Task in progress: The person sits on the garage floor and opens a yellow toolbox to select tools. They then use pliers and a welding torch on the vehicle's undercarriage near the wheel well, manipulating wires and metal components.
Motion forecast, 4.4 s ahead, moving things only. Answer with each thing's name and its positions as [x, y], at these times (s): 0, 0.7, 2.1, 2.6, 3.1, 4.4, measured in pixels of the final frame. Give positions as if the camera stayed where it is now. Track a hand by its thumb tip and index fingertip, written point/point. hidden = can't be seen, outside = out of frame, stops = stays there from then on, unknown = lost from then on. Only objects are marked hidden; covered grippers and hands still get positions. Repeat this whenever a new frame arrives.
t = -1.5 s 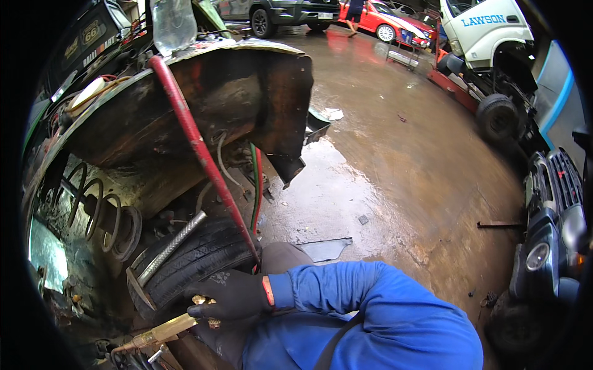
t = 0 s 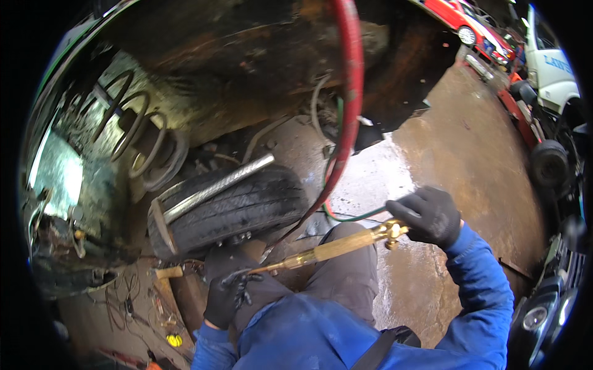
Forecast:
brass welding torch: [332, 249] [267, 271] [248, 267] [248, 270] [235, 278] [237, 264]
small orange lighter: hidden [147, 313] hidden [162, 298] hidden [137, 268]
left hand: [244, 277]/[251, 272] [195, 269]/[199, 265] [161, 285]/[158, 283] [165, 299]/[163, 302] [156, 303]/[151, 304] [115, 269]/[126, 252]
right hand: [406, 221]/[388, 204] [335, 285]/[321, 280] [307, 307]/[295, 285] [305, 311]/[294, 291] [296, 321]/[282, 299] [320, 309]/[299, 288]

